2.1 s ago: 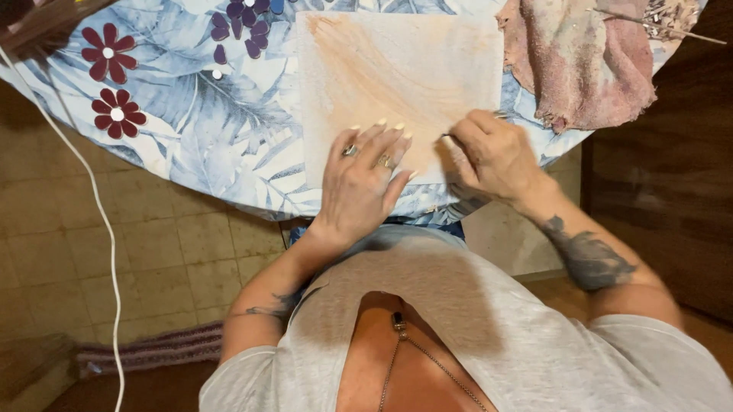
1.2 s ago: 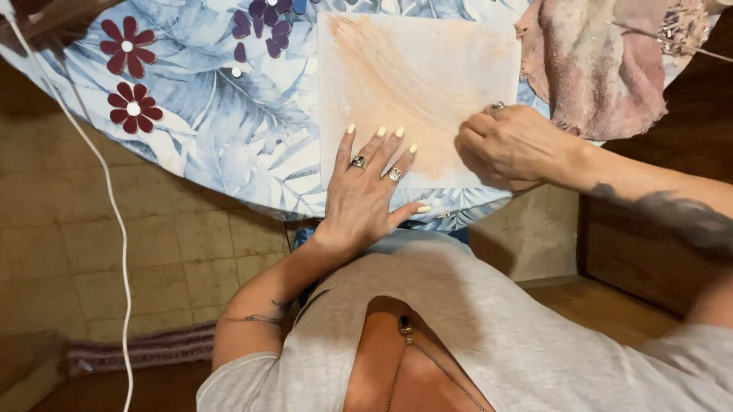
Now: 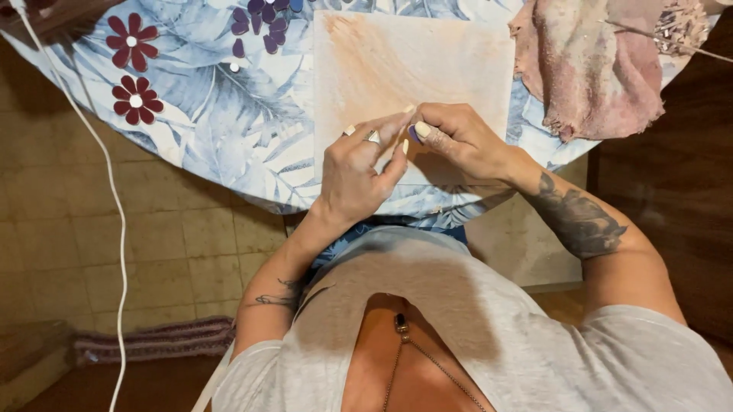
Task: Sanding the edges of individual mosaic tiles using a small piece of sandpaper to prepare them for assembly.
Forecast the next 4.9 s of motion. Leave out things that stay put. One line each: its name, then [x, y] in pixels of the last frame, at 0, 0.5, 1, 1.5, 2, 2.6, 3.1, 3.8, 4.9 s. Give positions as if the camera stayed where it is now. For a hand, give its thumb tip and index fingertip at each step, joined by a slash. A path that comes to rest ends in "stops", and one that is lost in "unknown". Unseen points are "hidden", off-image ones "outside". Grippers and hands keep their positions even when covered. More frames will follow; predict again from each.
small purple petal-shaped mosaic tile: [413, 134] [417, 137] [414, 141] [437, 141] hidden hidden hidden hidden hidden
left hand: [405, 147]/[412, 117] [414, 148]/[407, 141] [413, 154]/[409, 142] [415, 171]/[404, 151] [414, 190]/[405, 144] [413, 195]/[403, 144] [420, 201]/[407, 150] [427, 205]/[409, 148] [420, 209]/[404, 149]
right hand: [415, 133]/[422, 148] [416, 132]/[421, 146] [416, 139]/[421, 154] [444, 142]/[453, 144] [344, 43]/[361, 57] [378, 94]/[395, 105] [495, 141]/[496, 136] [430, 140]/[439, 137] [372, 82]/[400, 83]

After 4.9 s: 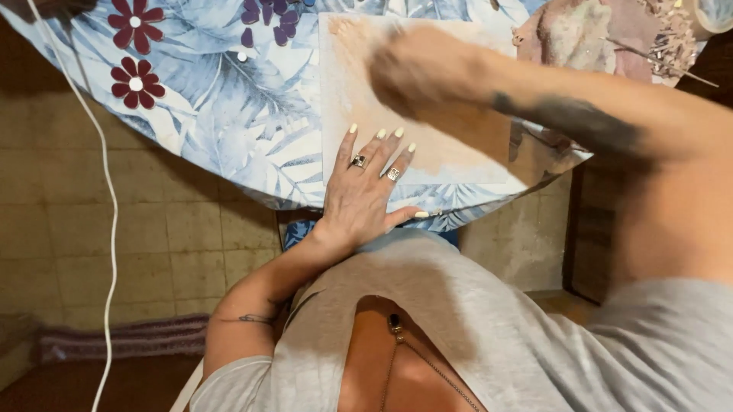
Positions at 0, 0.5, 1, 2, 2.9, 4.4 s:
left hand: [423, 211]/[410, 150] [422, 157]/[418, 119] [427, 153]/[426, 137] [416, 192]/[407, 139] [420, 166]/[412, 128] [419, 188]/[409, 140]
right hand: [381, 82]/[409, 85] [444, 132]/[444, 140] [432, 136]/[435, 145] [474, 137]/[476, 145] [449, 132]/[445, 126] [471, 141]/[477, 141]

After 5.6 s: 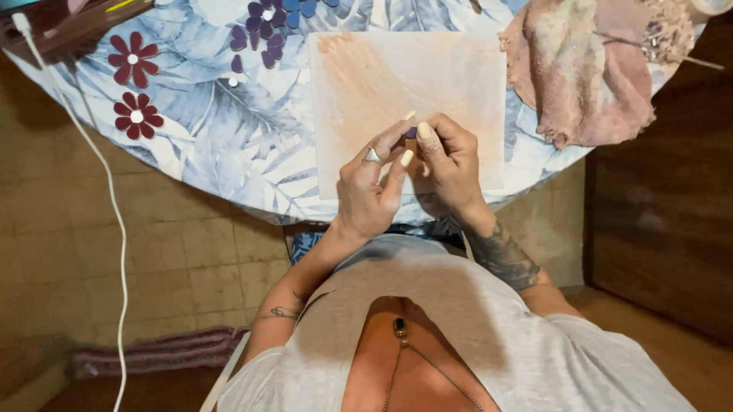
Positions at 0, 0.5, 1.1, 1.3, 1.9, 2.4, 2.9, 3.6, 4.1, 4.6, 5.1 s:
small purple petal-shaped mosaic tile: [411, 133] [407, 142] [408, 144] [408, 149] hidden hidden hidden hidden [415, 130] [411, 137] [444, 139]
left hand: [406, 154]/[408, 120] [397, 136]/[403, 122] [406, 159]/[405, 132] [410, 163]/[407, 135] [393, 183]/[392, 150] [399, 186]/[393, 151] [402, 190]/[389, 152] [408, 134]/[413, 120] [405, 142]/[414, 115] [403, 150]/[409, 118] [404, 167]/[405, 139]
right hand: [420, 125]/[410, 142] [413, 131]/[403, 147] [413, 138]/[405, 159] [412, 145]/[410, 157] [363, 74]/[364, 87] [439, 147]/[443, 151] [455, 150]/[460, 151] [418, 127]/[413, 145] [419, 124]/[410, 140] [420, 128]/[405, 144] [444, 143]/[448, 145]

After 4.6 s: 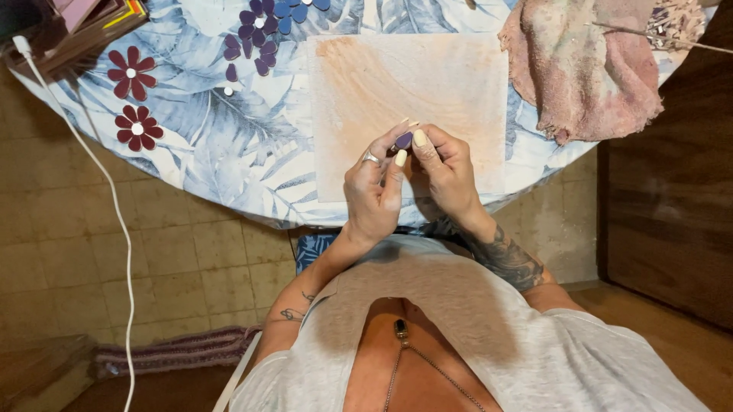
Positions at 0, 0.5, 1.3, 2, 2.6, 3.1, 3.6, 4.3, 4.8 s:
small purple petal-shaped mosaic tile: [404, 141] [442, 139] hidden hidden [411, 140] [416, 134] [410, 145] [409, 149] [407, 151]
left hand: [396, 155]/[401, 122] [399, 171]/[399, 142] [396, 191]/[387, 152] [401, 196]/[387, 154] [405, 156]/[407, 114] [411, 149]/[425, 123] [412, 154]/[417, 122] [407, 156]/[416, 126] [405, 159]/[412, 126]
right hand: [413, 131]/[398, 149] [442, 144]/[446, 146] [401, 118]/[410, 118] [433, 140]/[443, 139] [411, 130]/[408, 146] [401, 135]/[407, 147] [414, 132]/[411, 160] [427, 138]/[412, 159] [425, 143]/[407, 161]

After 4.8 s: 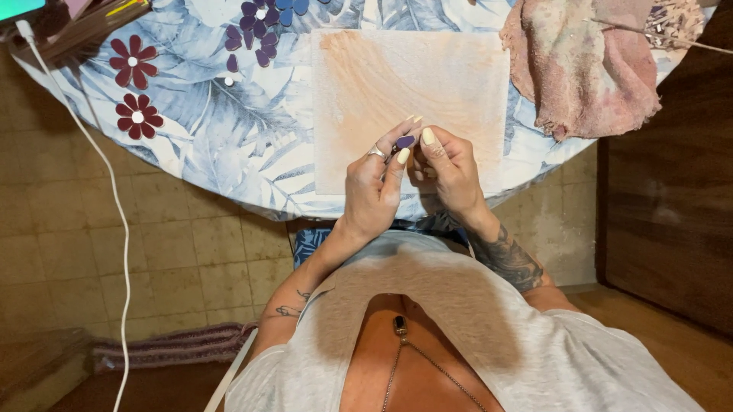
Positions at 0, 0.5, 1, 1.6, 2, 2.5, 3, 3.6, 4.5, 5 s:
small purple petal-shaped mosaic tile: [404, 142] [404, 144] [404, 145] [403, 141] [402, 138] [400, 134] [406, 132] [405, 133] [422, 121] [408, 123]
left hand: [402, 150]/[410, 117] [397, 155]/[400, 116] [395, 155]/[404, 129] [396, 174]/[396, 138] [408, 174]/[391, 136] [395, 147]/[396, 119] [398, 141]/[398, 103] [403, 148]/[401, 128] [408, 148]/[401, 111] [404, 142]/[405, 108]
right hand: [422, 135]/[405, 153] [410, 137]/[398, 157] [415, 138]/[403, 157] [395, 66]/[402, 73] [470, 125]/[475, 123] [410, 130]/[400, 147] [408, 126]/[400, 146] [409, 123]/[411, 133] [428, 117]/[436, 130] [416, 119]/[420, 142]

